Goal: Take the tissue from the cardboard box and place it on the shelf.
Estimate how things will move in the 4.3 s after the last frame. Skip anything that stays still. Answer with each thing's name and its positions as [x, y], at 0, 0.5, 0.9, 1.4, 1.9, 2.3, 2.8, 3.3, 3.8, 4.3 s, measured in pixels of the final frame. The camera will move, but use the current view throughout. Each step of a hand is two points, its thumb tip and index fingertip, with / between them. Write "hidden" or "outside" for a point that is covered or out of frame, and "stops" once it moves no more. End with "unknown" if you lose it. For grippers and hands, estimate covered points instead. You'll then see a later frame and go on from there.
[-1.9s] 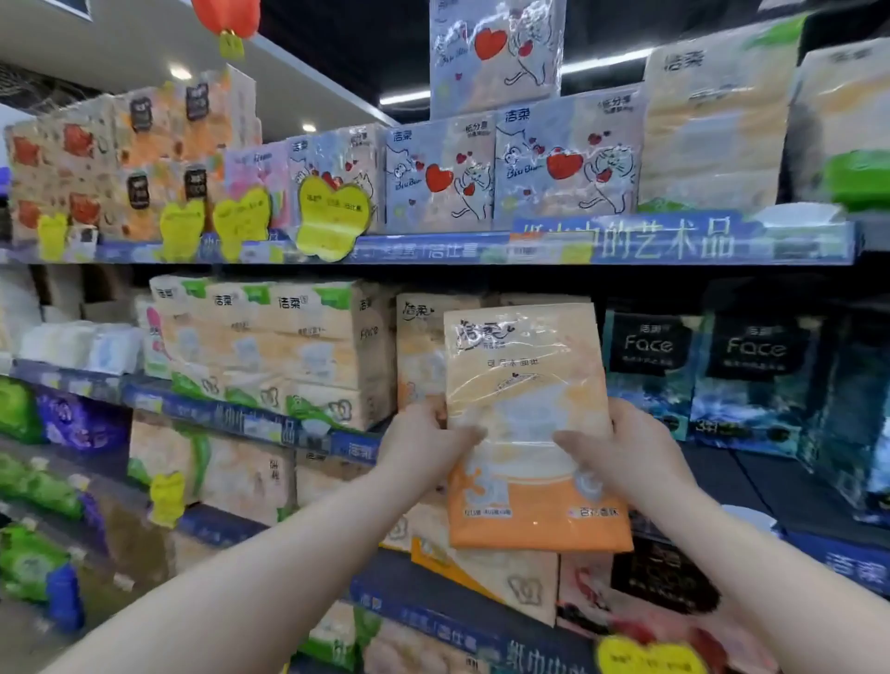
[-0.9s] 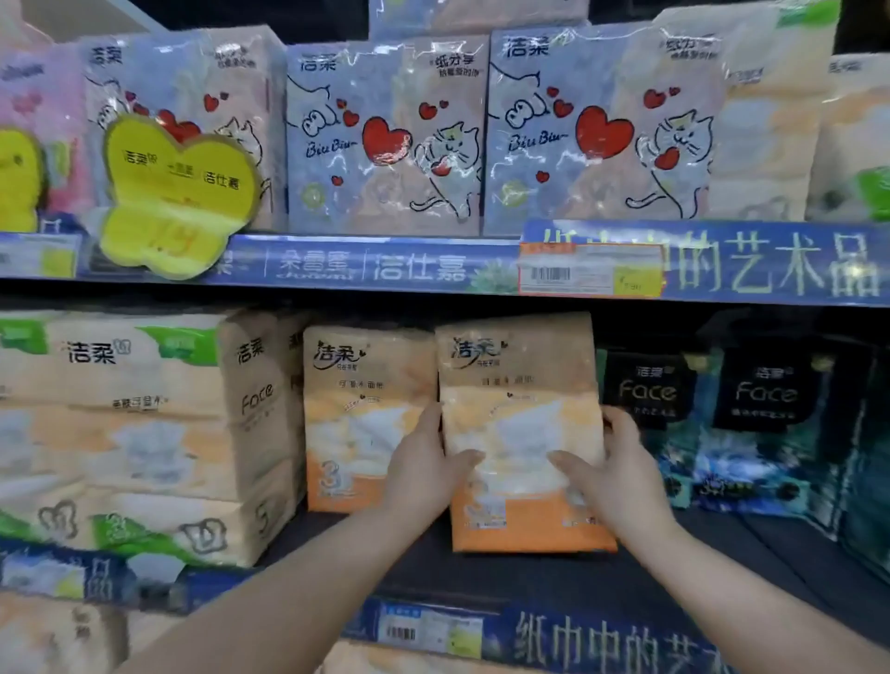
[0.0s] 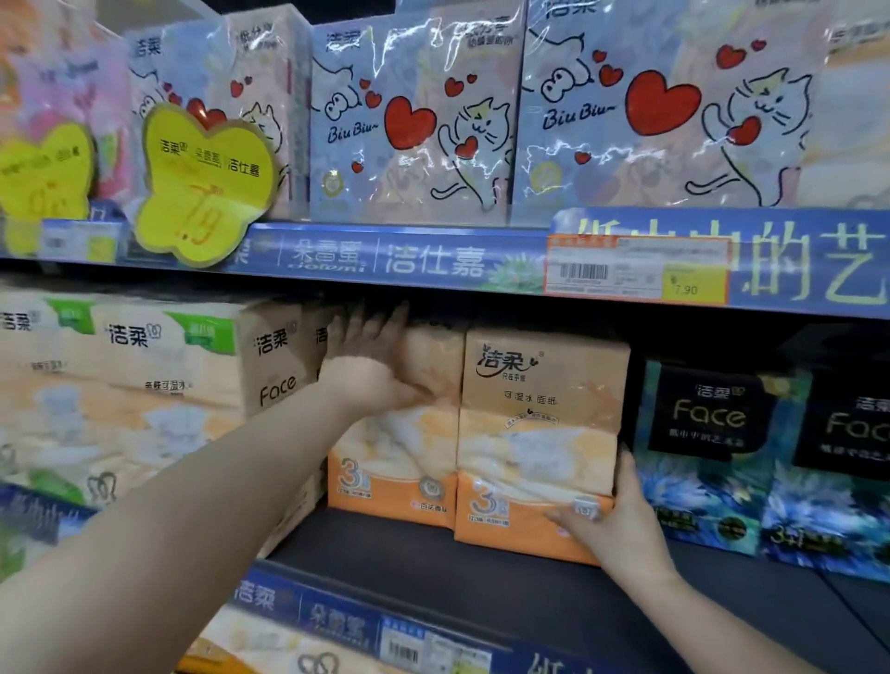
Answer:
orange tissue pack: [540, 442] [541, 442] [538, 451] [531, 457] [534, 462] [523, 454] [527, 456] [516, 452] [514, 474] [514, 474]
orange tissue pack: [398, 422] [392, 422] [374, 438] [369, 437] [368, 439] [363, 433] [364, 434] [349, 430] [359, 440] [359, 440]
left hand: [434, 391]/[401, 294] [432, 382]/[415, 321] [419, 396]/[400, 322] [413, 404]/[392, 316] [448, 423]/[430, 315] [448, 418]/[419, 324] [450, 412]/[423, 323] [419, 442]/[409, 348] [345, 667]/[350, 585] outside
right hand: [547, 511]/[603, 440] [555, 505]/[587, 445] [556, 520]/[594, 451] [548, 535]/[599, 456] [546, 551]/[591, 479] [534, 546]/[578, 474] [541, 548]/[593, 469] [552, 528]/[603, 451] outside/[425, 609] outside

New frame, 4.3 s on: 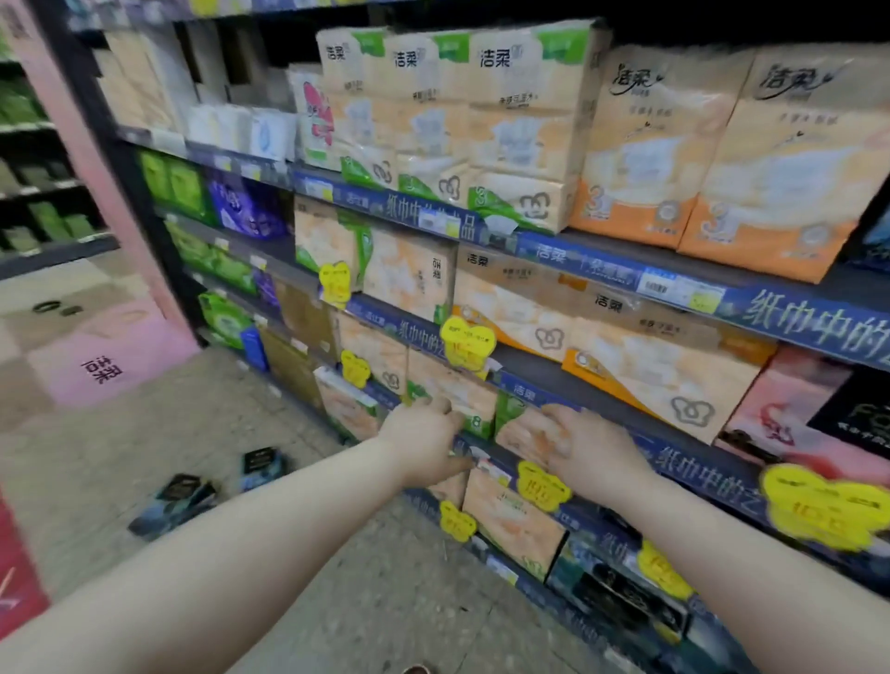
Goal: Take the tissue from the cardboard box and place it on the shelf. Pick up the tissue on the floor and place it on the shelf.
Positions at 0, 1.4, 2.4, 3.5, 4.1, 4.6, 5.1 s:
blue floral Face tissue pack: hidden [272, 520] [272, 520] [269, 499] [245, 414] [281, 406] [455, 661]
left hand: [474, 458]/[457, 421] [101, 500]/[90, 496] [226, 505]/[219, 508] [249, 499]/[242, 502] [221, 409]/[224, 402] [253, 387]/[277, 375] [420, 569]/[455, 517]
right hand: [537, 448]/[537, 401] [212, 433]/[218, 421] [276, 483]/[283, 478] [283, 489]/[297, 484] [262, 404]/[296, 399] [293, 405]/[329, 419] outside

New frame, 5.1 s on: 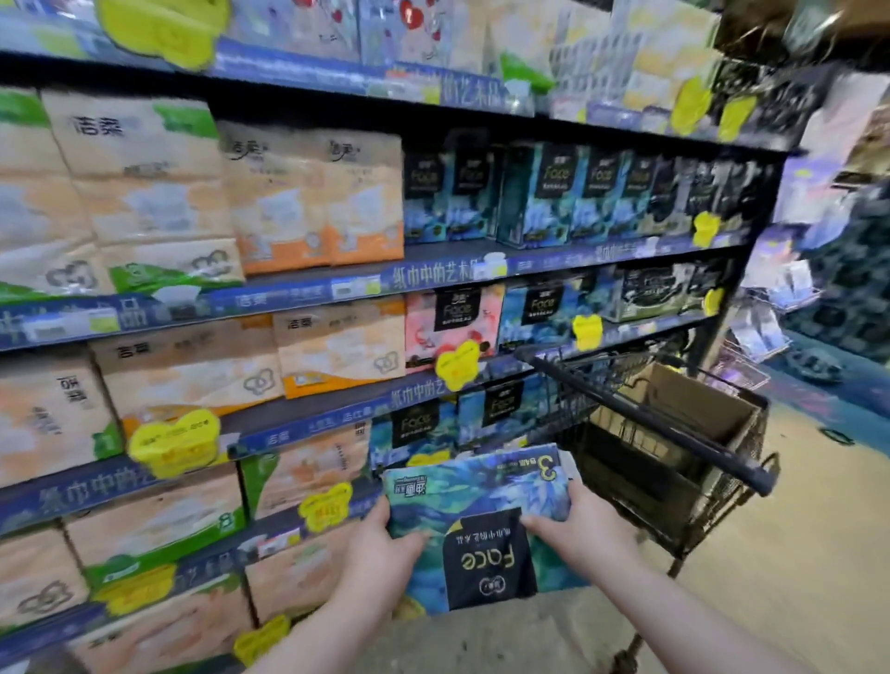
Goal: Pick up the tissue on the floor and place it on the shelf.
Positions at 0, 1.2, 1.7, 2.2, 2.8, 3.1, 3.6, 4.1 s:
blue floral Face tissue pack: [483, 529] [517, 228] [484, 204] [475, 219] [468, 203] [460, 200] [458, 205] [453, 204]
left hand: [423, 526]/[395, 493] [485, 220]/[475, 204] [461, 203]/[440, 183] [476, 198]/[460, 161] [465, 179]/[440, 164] [454, 189]/[444, 183] [459, 211]/[434, 188] [473, 209]/[440, 192]
right hand: [518, 506]/[551, 496] [543, 217]/[562, 208] [506, 197]/[511, 188] [492, 222]/[502, 205] [485, 207]/[504, 187] [468, 218]/[467, 203] [495, 170]/[468, 194] [483, 167]/[463, 189]

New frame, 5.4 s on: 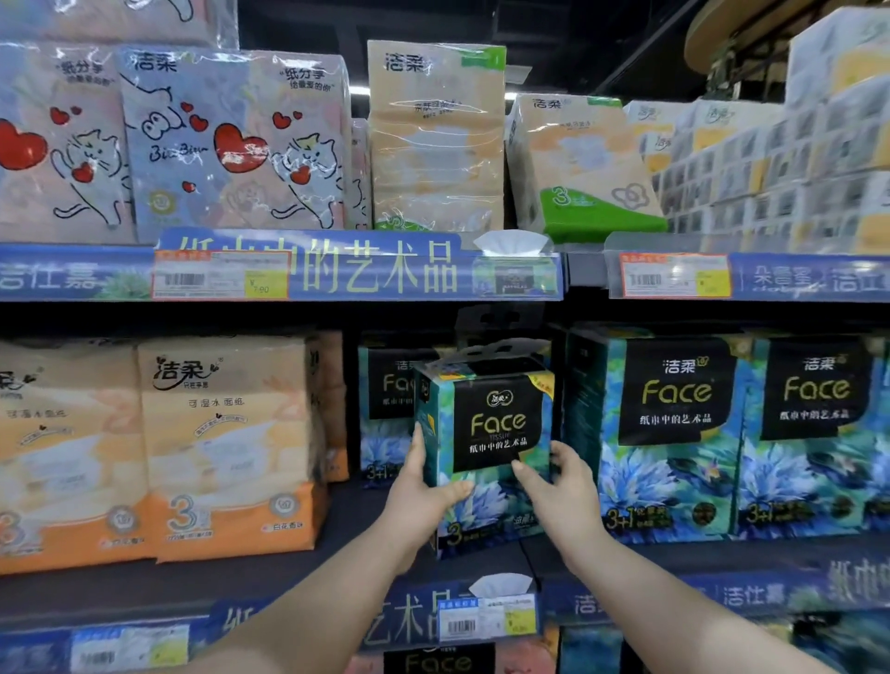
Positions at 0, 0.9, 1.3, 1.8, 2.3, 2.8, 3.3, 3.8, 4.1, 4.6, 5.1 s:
blue floral Face tissue pack: [489, 456] [523, 433] [520, 429] [521, 431] [520, 431] [531, 421] stops
left hand: [476, 482]/[417, 418] [504, 460]/[457, 414] [501, 462]/[454, 414] [490, 485]/[458, 415] [488, 480]/[449, 417] [389, 519]/[376, 489] outside unknown
right hand: [513, 458]/[545, 437] [541, 496]/[523, 436] [532, 488]/[521, 427] [531, 469]/[532, 410] [518, 490]/[520, 428] [444, 506]/[436, 467] outside unknown

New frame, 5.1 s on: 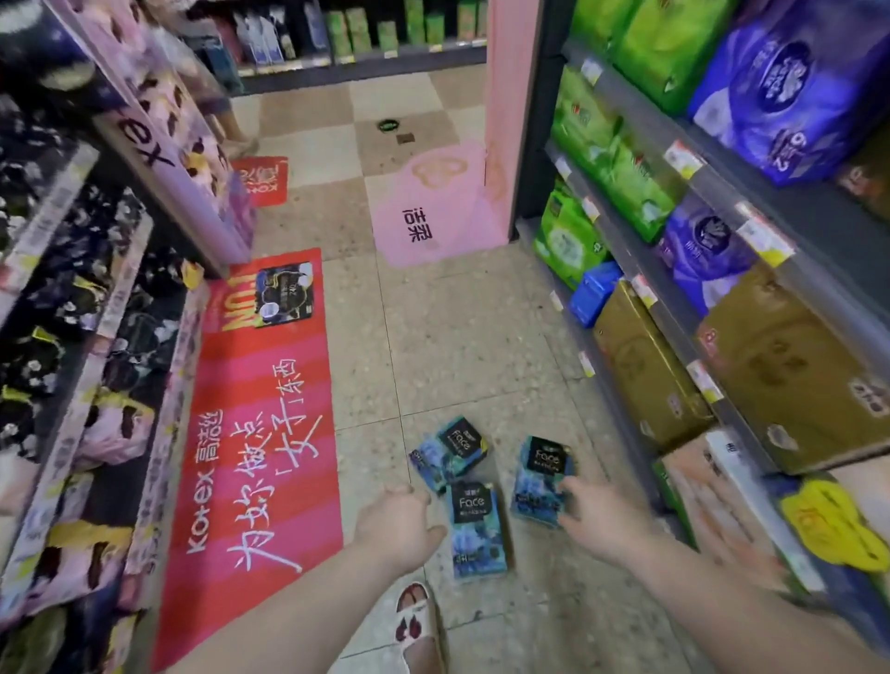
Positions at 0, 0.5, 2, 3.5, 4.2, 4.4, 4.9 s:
blue floral Face 3+1 tissue pack: [476, 528] [476, 528] [503, 494] hidden hidden hidden hidden
left hand: [446, 522]/[426, 502] [434, 508]/[422, 496] [486, 494]/[482, 475] unknown
right hand: [554, 510]/[556, 489] [513, 494]/[517, 488] [517, 496]/[521, 495] unknown

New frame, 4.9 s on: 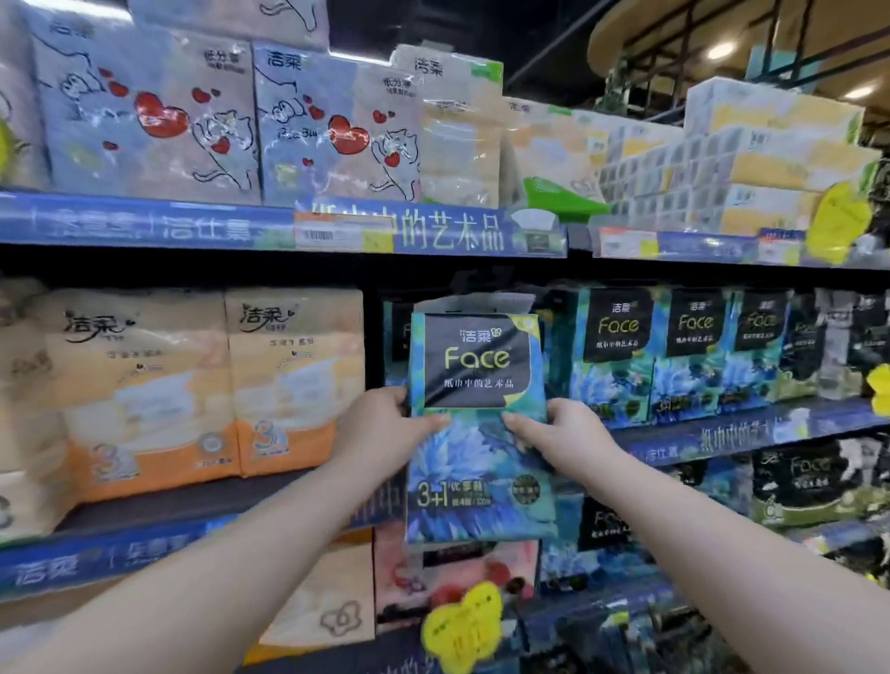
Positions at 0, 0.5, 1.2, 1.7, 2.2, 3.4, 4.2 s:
blue floral Face 3+1 tissue pack: [478, 424] [443, 370] [441, 368] [433, 362] [433, 360] [431, 358] [425, 359]
left hand: [453, 415]/[430, 403] [419, 376]/[399, 345] [414, 379]/[376, 326] [418, 373]/[402, 325] [408, 391]/[390, 331] [444, 391]/[438, 334] [410, 396]/[432, 345]
right hand: [500, 409]/[526, 437] [466, 371]/[466, 360] [449, 421]/[443, 347] [452, 435]/[431, 367] [449, 359]/[447, 287] [506, 419]/[507, 340] [497, 388]/[497, 333]

